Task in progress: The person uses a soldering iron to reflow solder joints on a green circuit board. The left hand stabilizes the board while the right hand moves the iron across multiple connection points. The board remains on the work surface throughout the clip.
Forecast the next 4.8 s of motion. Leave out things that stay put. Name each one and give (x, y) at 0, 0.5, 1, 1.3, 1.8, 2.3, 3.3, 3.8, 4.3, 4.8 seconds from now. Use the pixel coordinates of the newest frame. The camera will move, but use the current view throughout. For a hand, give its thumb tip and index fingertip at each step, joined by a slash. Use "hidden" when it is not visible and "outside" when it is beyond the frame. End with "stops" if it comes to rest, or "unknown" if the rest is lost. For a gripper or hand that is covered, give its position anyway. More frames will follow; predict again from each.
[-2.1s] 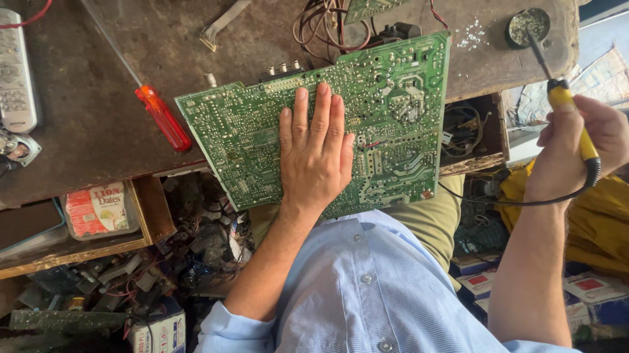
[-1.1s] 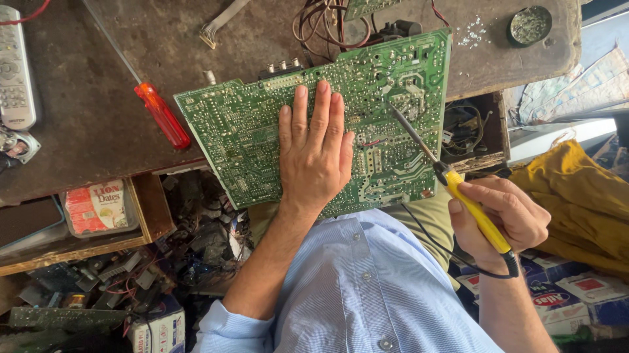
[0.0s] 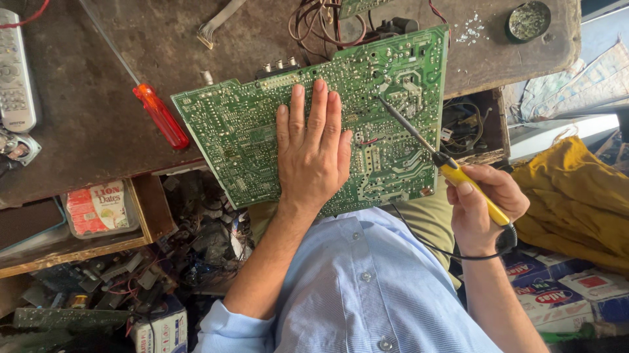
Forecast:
yellow soldering iron: (451, 170) (452, 171) (452, 171) (455, 170) (455, 168) (452, 164) (581, 93) (557, 157) (451, 168) (452, 160)
right hand: (466, 181)/(467, 176) (466, 182)/(468, 176) (466, 180)/(470, 172) (471, 178)/(472, 174) (471, 178)/(471, 172) (467, 172)/(471, 165) (589, 108)/(594, 104) (547, 156)/(554, 155) (457, 180)/(469, 174) (459, 171)/(471, 167)

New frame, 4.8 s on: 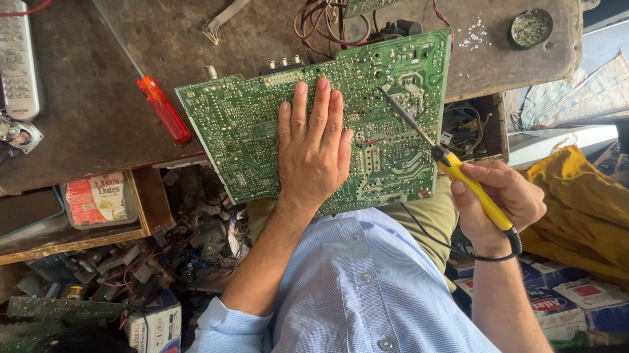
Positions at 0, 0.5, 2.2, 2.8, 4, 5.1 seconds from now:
right hand: (457, 175)/(469, 172) (457, 176)/(466, 170) (449, 179)/(461, 171) (447, 175)/(457, 167) stops

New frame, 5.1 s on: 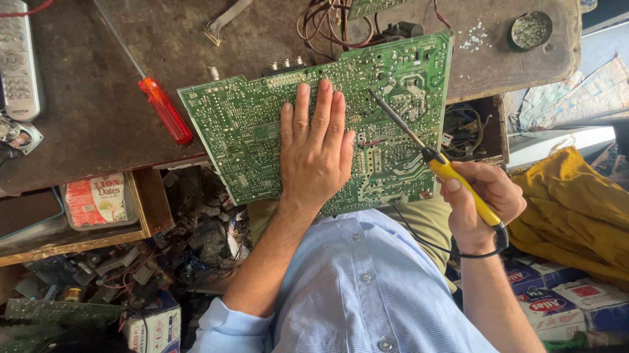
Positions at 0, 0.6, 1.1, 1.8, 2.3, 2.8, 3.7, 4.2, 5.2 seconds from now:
yellow soldering iron: (441, 167) (527, 149) (466, 179) (436, 165) (429, 167) (425, 172) (430, 169) (431, 171) (436, 173)
right hand: (455, 176)/(457, 172) (540, 165)/(554, 165) (476, 194)/(487, 185) (440, 179)/(454, 169) (432, 180)/(444, 171) (428, 183)/(438, 176) (432, 182)/(444, 175) (434, 184)/(445, 179) (439, 184)/(449, 179)

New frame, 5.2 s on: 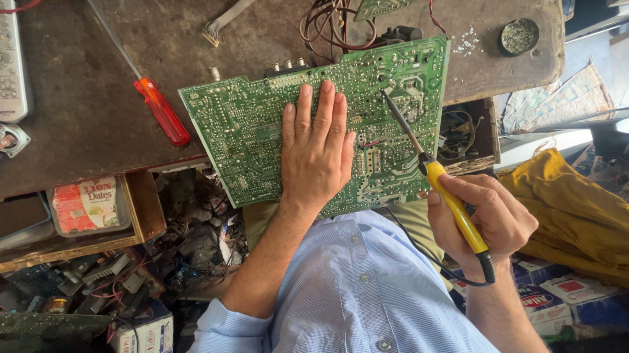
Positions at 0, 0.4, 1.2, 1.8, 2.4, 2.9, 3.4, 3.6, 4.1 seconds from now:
yellow soldering iron: (434, 172) (437, 170) (561, 169) (511, 157) (499, 171) (515, 228) (496, 212) (487, 199) (475, 191)
right hand: (437, 183)/(448, 177) (439, 184)/(451, 176) (534, 174)/(542, 164) (515, 169)/(527, 169) (501, 186)/(518, 178) (518, 243)/(531, 236) (505, 227)/(515, 219) (495, 216)/(504, 205) (475, 203)/(491, 194)

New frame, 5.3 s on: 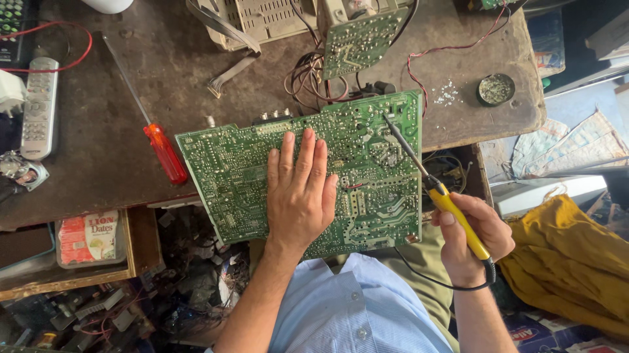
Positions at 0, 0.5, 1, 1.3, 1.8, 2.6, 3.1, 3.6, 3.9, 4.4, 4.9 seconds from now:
yellow soldering iron: (440, 195) (447, 192) (445, 192) (445, 193) (445, 193) (446, 194) (444, 194) (543, 233) (514, 182) (526, 170) (452, 193)
right hand: (449, 208)/(454, 197) (459, 206)/(462, 190) (458, 205)/(456, 189) (459, 204)/(455, 190) (458, 204)/(454, 192) (459, 203)/(454, 191) (459, 204)/(455, 191) (517, 239)/(526, 226) (527, 189)/(530, 191) (533, 178)/(537, 179) (464, 206)/(468, 194)

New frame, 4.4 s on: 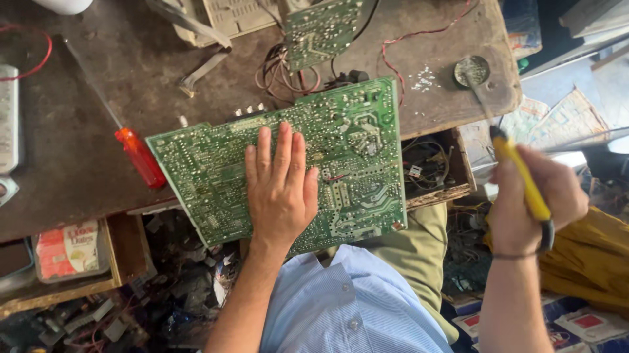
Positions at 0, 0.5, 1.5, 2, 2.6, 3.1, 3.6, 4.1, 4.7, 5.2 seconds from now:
yellow soldering iron: (504, 149) (434, 177) (439, 170) (445, 169) (431, 184) (416, 185) (423, 186) (439, 182) (445, 179) (443, 174)
right hand: (512, 157)/(515, 157) (446, 190)/(450, 177) (456, 180)/(452, 169) (461, 177)/(452, 166) (436, 194)/(446, 186) (419, 199)/(430, 188) (429, 198)/(441, 190) (452, 193)/(456, 181) (465, 192)/(458, 178) (464, 185)/(454, 171)

